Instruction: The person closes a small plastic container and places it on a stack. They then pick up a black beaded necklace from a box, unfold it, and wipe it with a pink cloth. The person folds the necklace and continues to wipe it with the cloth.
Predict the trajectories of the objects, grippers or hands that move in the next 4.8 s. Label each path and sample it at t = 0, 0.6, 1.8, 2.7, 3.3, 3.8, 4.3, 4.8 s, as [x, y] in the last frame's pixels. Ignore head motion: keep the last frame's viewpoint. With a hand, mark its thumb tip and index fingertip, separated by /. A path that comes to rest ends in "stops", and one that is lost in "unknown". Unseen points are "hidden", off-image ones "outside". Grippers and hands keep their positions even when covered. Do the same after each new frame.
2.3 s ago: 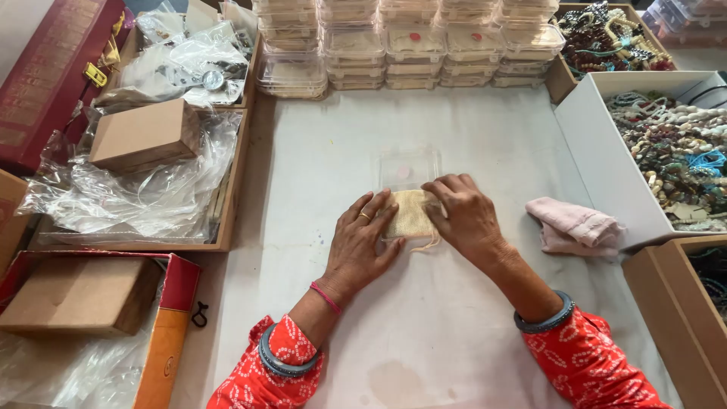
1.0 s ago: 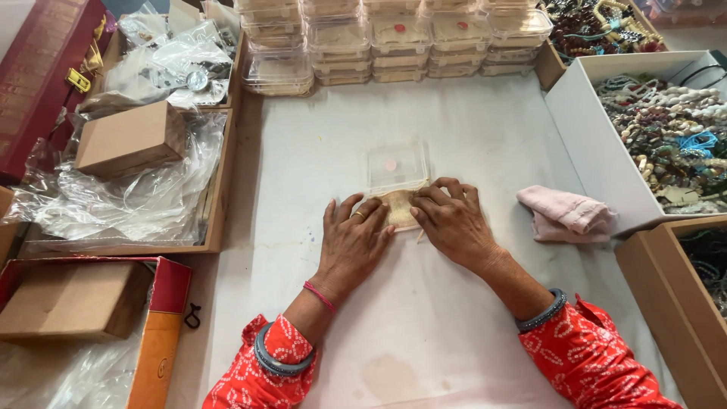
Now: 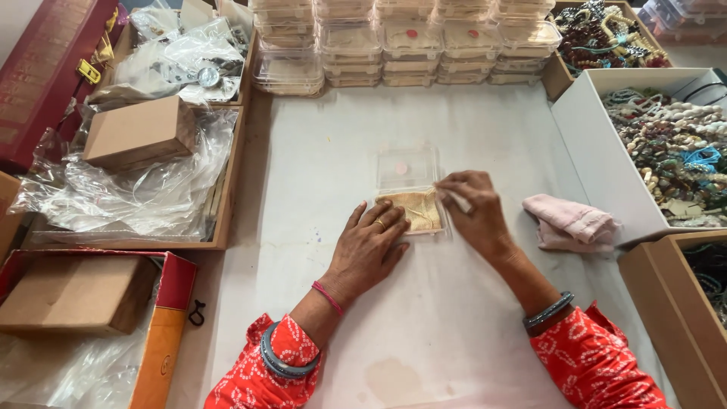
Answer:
left hand: [404, 246]/[405, 221] [404, 248]/[405, 222] [405, 255]/[403, 224] [406, 249]/[395, 211] [405, 246]/[395, 203] [396, 233]/[361, 177] [389, 243]/[390, 200] [392, 241]/[391, 201]
right hand: [436, 200]/[433, 190] [440, 193]/[440, 188] [419, 202]/[422, 190] [420, 209]/[415, 197] [443, 189]/[442, 170] [463, 179]/[443, 183] [434, 209]/[434, 206] [433, 210]/[434, 205]

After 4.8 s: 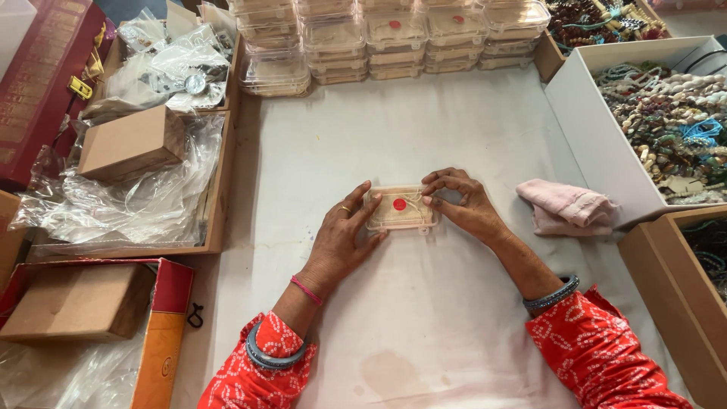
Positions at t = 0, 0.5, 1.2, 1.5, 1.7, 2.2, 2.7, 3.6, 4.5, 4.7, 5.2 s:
small clear plastic container with red dot: [400, 209] [401, 209] [397, 212] [398, 211] [395, 209] [395, 209] [391, 198] outside outside stops
beige drawstring pouch: [400, 210] [401, 210] [397, 213] [398, 212] [396, 210] [397, 210] [392, 198] outside outside stops
left hand: [383, 236]/[379, 196] [383, 237]/[380, 195] [382, 240]/[377, 196] [384, 240]/[376, 191] [382, 238]/[374, 192] [384, 238]/[367, 186] [383, 230]/[360, 182] [377, 236]/[369, 194] [373, 231]/[369, 195] [373, 229]/[369, 195] [375, 231]/[370, 203]
right hand: [424, 202]/[424, 197] [426, 201]/[426, 190] [414, 207]/[420, 180] [415, 201]/[421, 179] [412, 204]/[419, 180] [431, 179]/[432, 167] [421, 189]/[415, 187] outside outside outside outside

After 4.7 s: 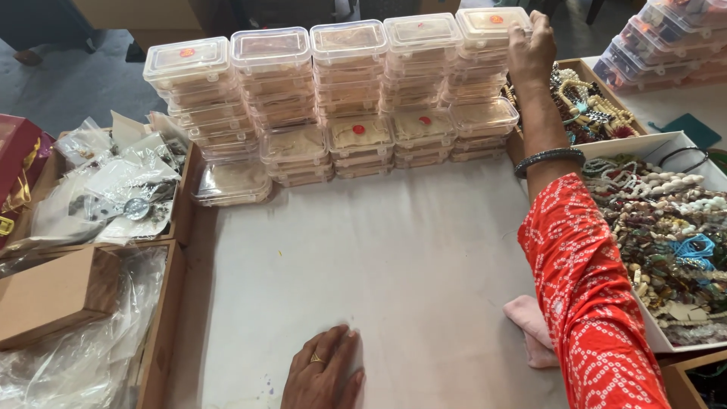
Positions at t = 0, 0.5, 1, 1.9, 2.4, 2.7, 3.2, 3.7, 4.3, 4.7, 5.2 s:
left hand: [356, 373]/[350, 329] [359, 372]/[353, 334] [360, 378]/[356, 344] [360, 380]/[358, 348] [355, 376]/[352, 344] [355, 370]/[348, 342] [356, 375]/[351, 346] [355, 375]/[352, 344] [361, 382]/[358, 351] [360, 385]/[358, 352] [368, 390]/[365, 357]
right hand: [517, 20]/[529, 11] [525, 19]/[534, 7] [532, 124]/[537, 112] outside outside outside outside outside outside outside outside

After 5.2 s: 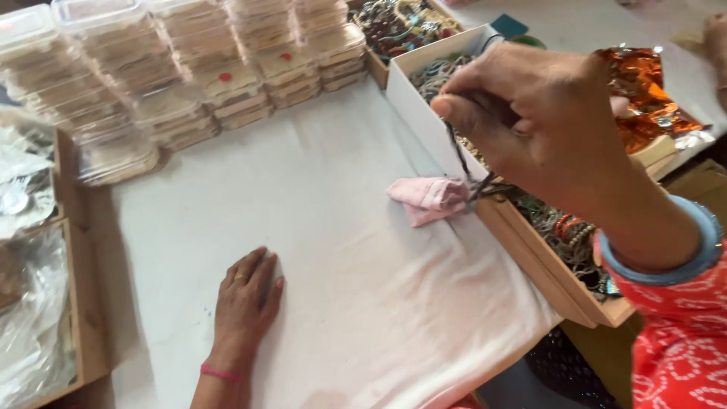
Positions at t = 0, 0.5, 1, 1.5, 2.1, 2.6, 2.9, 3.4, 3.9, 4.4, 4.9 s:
black beaded necklace: [468, 173] [398, 245] [423, 240] [440, 230] [482, 218] [438, 218] [423, 231] [393, 253] [321, 274] [277, 278] [290, 270]
left hand: [277, 280]/[268, 256] [277, 282]/[267, 255] [412, 278]/[414, 255] [407, 253]/[410, 246] [477, 238]/[474, 200] [411, 222]/[425, 213] [391, 218]/[406, 223] [374, 225]/[384, 231] [313, 251]/[312, 223] [252, 244]/[266, 217] [239, 230]/[242, 212]
right hand: [438, 102]/[456, 91] [422, 196]/[410, 174] [486, 228]/[468, 210] [504, 201]/[502, 191] [519, 194]/[514, 186] [486, 190]/[486, 182] [464, 192]/[460, 181] [398, 237]/[389, 212] [321, 231]/[319, 231] [286, 243]/[275, 229] [297, 219]/[293, 222]

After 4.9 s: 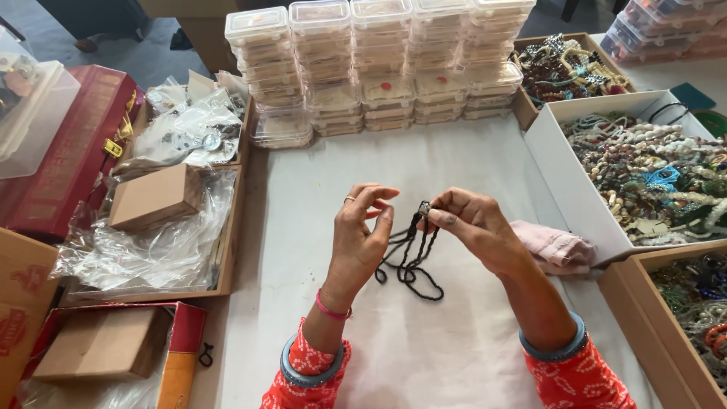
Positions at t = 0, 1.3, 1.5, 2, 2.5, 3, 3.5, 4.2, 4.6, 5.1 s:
black beaded necklace: [412, 256] [414, 258] [412, 244] [376, 242] [400, 243] [395, 221] [403, 220] [392, 254] [405, 254] [409, 246]
left hand: [390, 207]/[396, 193] [406, 215]/[415, 220] [383, 202]/[392, 202] [372, 204]/[384, 209] [369, 204]/[376, 209] [326, 187]/[337, 190] [337, 188]/[349, 191] [391, 216]/[402, 202] [405, 236]/[417, 207] [398, 204]/[399, 203]
right hand: [434, 214]/[428, 215] [422, 227]/[419, 215] [437, 218]/[433, 206] [413, 237]/[407, 204] [425, 240]/[422, 226] [457, 220]/[451, 207] [467, 208]/[458, 205] [410, 241]/[393, 224] [416, 233]/[421, 225] [413, 243]/[419, 236]

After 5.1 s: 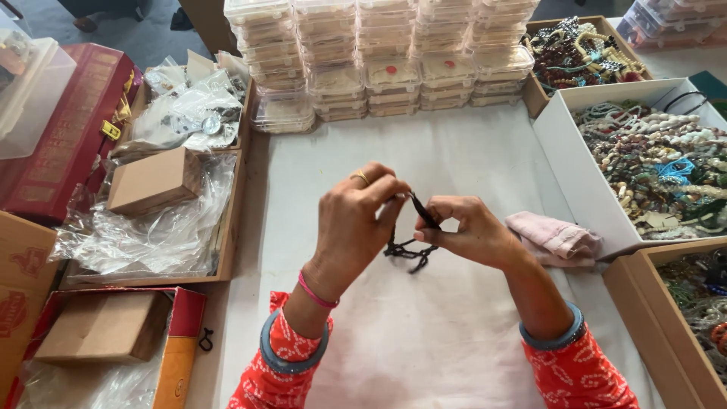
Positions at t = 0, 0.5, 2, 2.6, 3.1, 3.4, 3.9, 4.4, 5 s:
black beaded necklace: [413, 236] [413, 194] [407, 231] [402, 244] [398, 245] stops
pink cloth: [554, 240] [554, 240] [511, 230] [507, 231] [344, 252] [432, 202] [445, 202] [386, 230] [399, 224]
left hand: [403, 193]/[404, 192] [383, 139]/[384, 135] [372, 297]/[364, 257] [356, 325]/[353, 294] [355, 324]/[353, 302] [354, 324]/[353, 294] [354, 326]/[352, 285] [351, 319]/[345, 281] [350, 321]/[349, 288]
right hand: [418, 234]/[423, 227] [450, 208]/[453, 203] [529, 244]/[532, 216] [533, 239]/[533, 210] [401, 246]/[375, 242] [475, 207]/[469, 185] [493, 213]/[466, 196] [441, 234]/[410, 226] [446, 231]/[420, 226]

